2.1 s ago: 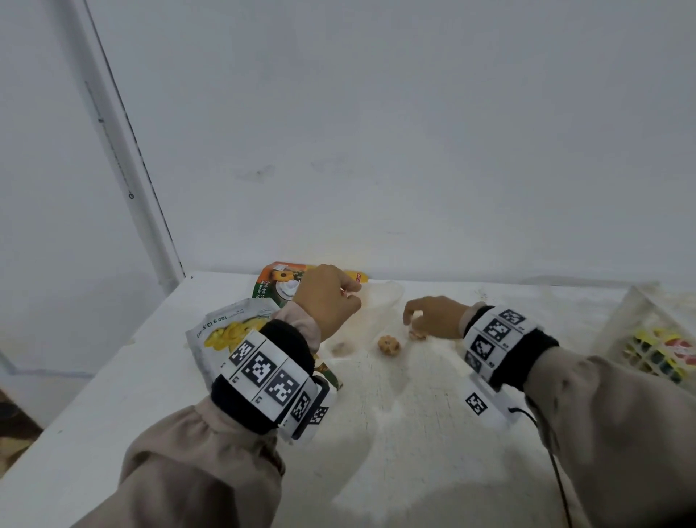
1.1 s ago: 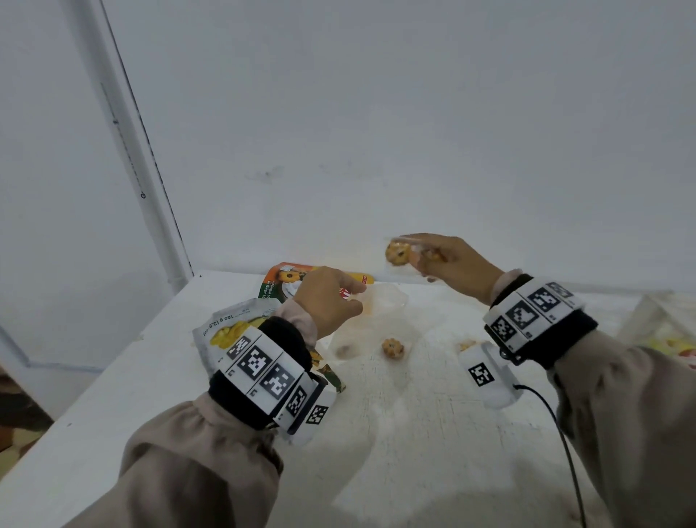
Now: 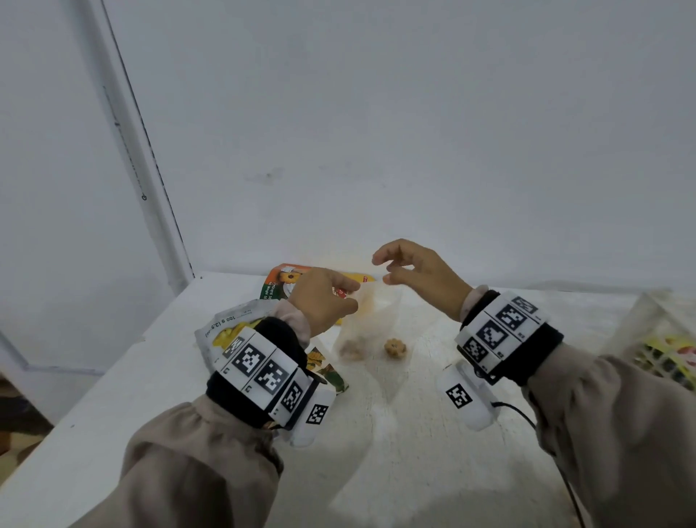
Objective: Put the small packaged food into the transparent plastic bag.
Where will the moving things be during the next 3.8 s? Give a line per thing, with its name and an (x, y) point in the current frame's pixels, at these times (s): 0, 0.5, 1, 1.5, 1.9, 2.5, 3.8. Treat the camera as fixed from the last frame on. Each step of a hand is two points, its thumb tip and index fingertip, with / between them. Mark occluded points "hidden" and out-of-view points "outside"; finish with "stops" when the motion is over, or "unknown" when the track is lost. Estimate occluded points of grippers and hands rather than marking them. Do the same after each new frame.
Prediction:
small wrapped biscuit: (396, 348) (402, 338) (421, 308) (447, 265) (415, 280) hidden hidden
small wrapped biscuit: hidden hidden (471, 349) (419, 273) hidden hidden hidden
transparent plastic bag of biscuits: (368, 323) (368, 323) (376, 326) (381, 335) (379, 339) (376, 348) (361, 340)
left hand: (352, 300)/(359, 283) (351, 302)/(360, 286) (360, 303)/(368, 285) (362, 305)/(371, 291) (354, 306)/(365, 288) (357, 307)/(369, 293) (366, 401)/(380, 363)
right hand: (382, 277)/(373, 261) (403, 344)/(396, 332) (471, 342)/(475, 325) (412, 289)/(427, 266) (374, 301)/(385, 266) (376, 323)/(375, 306) (370, 342)/(380, 341)

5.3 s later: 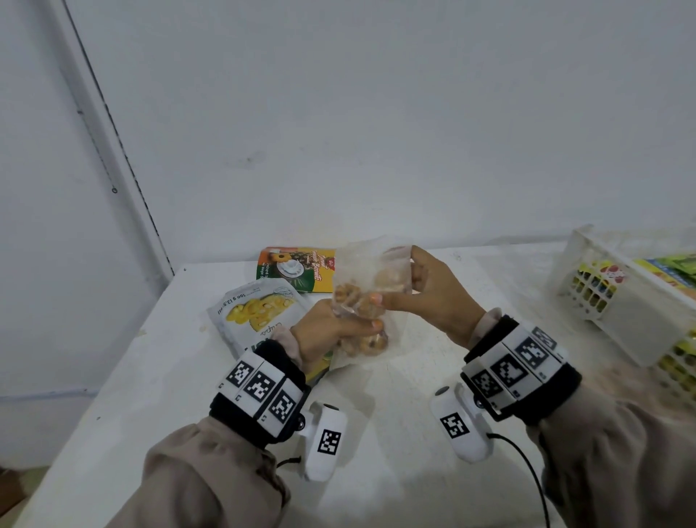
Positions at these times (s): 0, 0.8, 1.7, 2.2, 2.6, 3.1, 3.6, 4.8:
transparent plastic bag of biscuits: (370, 302) (354, 321) (333, 412) hidden (352, 388) (476, 397) outside outside
left hand: (387, 326)/(388, 314) (376, 316)/(378, 305) (365, 297)/(366, 296) (366, 299)/(363, 306) (374, 301)/(372, 308) (398, 297)/(400, 303) (487, 309)/(490, 311) (527, 425)/(497, 360)
right hand: (371, 297)/(378, 265) (393, 272)/(398, 277) (368, 302)/(373, 305) (372, 306)/(380, 306) (397, 312)/(403, 317) (450, 321)/(463, 320) (539, 321)/(560, 325) (575, 404)/(571, 362)

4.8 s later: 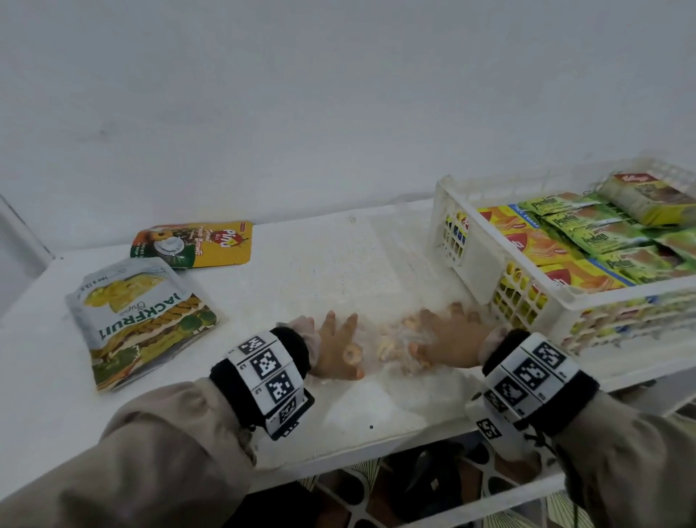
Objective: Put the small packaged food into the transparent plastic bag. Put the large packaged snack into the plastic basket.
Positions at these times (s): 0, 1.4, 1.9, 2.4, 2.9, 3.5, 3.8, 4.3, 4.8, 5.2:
transparent plastic bag of biscuits: (383, 345) (181, 326) (181, 326) (181, 326) (181, 326) (181, 326) (181, 326) (323, 331) (319, 342) (176, 241)
jackfruit chips pouch: (141, 320) (149, 314) (149, 269) (199, 275) (214, 268) (240, 261) (238, 266) (256, 259) (257, 254) (245, 250)
left hand: (364, 370)/(353, 314) (138, 371)/(152, 328) (137, 298)/(146, 285) (147, 234)/(138, 210) (159, 259)/(163, 257) (172, 271)/(195, 238) (182, 275)/(210, 240) (193, 266)/(220, 234) (193, 262)/(216, 230) (193, 262)/(215, 225)
right hand: (409, 346)/(420, 309) (189, 332)/(199, 330) (131, 270)/(146, 241) (174, 244)/(170, 245) (187, 291)/(196, 274) (188, 306)/(199, 292) (233, 273)/(216, 267) (330, 330)/(324, 290) (324, 338)/(331, 316) (267, 248)/(293, 225)

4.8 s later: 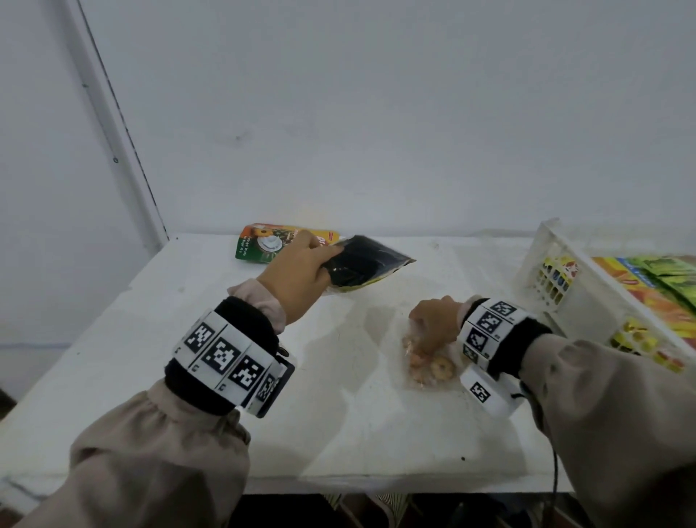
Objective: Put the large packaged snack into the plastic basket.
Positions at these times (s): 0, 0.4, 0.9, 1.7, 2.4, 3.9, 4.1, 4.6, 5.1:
transparent plastic bag of biscuits: (428, 359) (424, 248) (357, 248) hidden hidden hidden hidden hidden hidden
transparent plastic bag of biscuits: (454, 336) (454, 336) hidden hidden (485, 353) (375, 263) (381, 262) hidden hidden
jackfruit chips pouch: (363, 265) (354, 257) (355, 276) (359, 267) (382, 271) (366, 279) (370, 279) (373, 278) (360, 275)
left hand: (324, 263)/(344, 237) (324, 262)/(344, 233) (342, 273)/(354, 256) (346, 275)/(365, 231) (348, 268)/(366, 239) (370, 283)/(378, 252) (361, 283)/(376, 268) (370, 271)/(388, 221) (349, 252)/(364, 237)
right hand: (411, 356)/(421, 336) (410, 262)/(443, 245) (365, 242)/(371, 229) (365, 305)/(369, 285) (458, 342)/(451, 304) (386, 251)/(377, 246) (382, 277)/(368, 243) (376, 324)/(363, 270) (366, 293)/(350, 268)

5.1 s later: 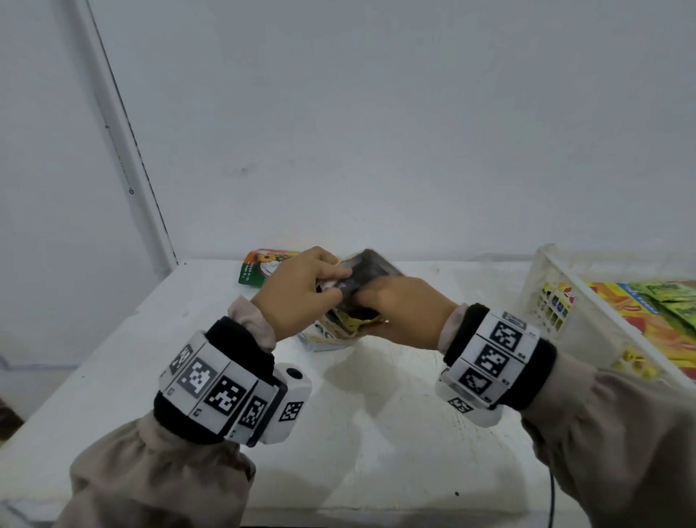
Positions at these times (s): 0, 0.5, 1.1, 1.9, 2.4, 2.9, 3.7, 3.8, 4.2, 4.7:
transparent plastic bag of biscuits: hidden hidden (491, 389) (457, 270) (322, 252) (312, 239) hidden hidden hidden hidden
jackfruit chips pouch: (350, 303) (359, 301) (364, 303) (347, 294) (319, 310) (311, 300) (311, 297) (308, 295) (312, 304) (326, 314)
left hand: (339, 280)/(354, 265) (341, 305)/(351, 265) (343, 306)/(356, 266) (329, 293)/(340, 257) (314, 273)/(322, 254) (309, 279)/(312, 243) (305, 258)/(309, 234) (309, 268)/(288, 209) (324, 288)/(323, 270) (319, 274)/(322, 269)
right hand: (356, 320)/(342, 295) (458, 298)/(446, 263) (482, 386)/(469, 341) (449, 286)/(458, 271) (332, 263)/(332, 247) (311, 282)/(306, 239) (303, 300)/(321, 276) (300, 287)/(320, 272) (295, 266)/(309, 234) (325, 271)/(336, 259)

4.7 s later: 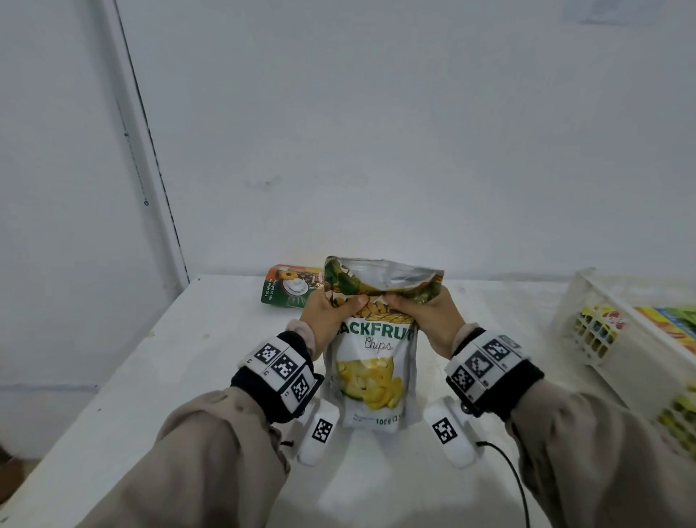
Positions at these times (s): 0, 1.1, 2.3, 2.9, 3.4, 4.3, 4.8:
jackfruit chips pouch: (375, 342) (383, 340) (345, 339) (339, 336) (344, 328) (426, 292) (448, 313)
orange and green Pino biscuit pouch: (304, 286) (304, 286) (304, 286) (304, 286) (304, 286) (328, 319) (335, 364)
left hand: (366, 298)/(368, 293) (373, 298)/(345, 272) (317, 256)/(320, 267) (308, 256)/(312, 266) (323, 265)/(330, 268) (323, 319)/(319, 295) (328, 344)/(316, 324)
right hand: (378, 296)/(383, 283) (400, 271)/(396, 282) (366, 261)/(374, 268) (377, 262)/(381, 267) (346, 324)/(340, 316) (431, 283)/(415, 290) (454, 306)/(435, 304)

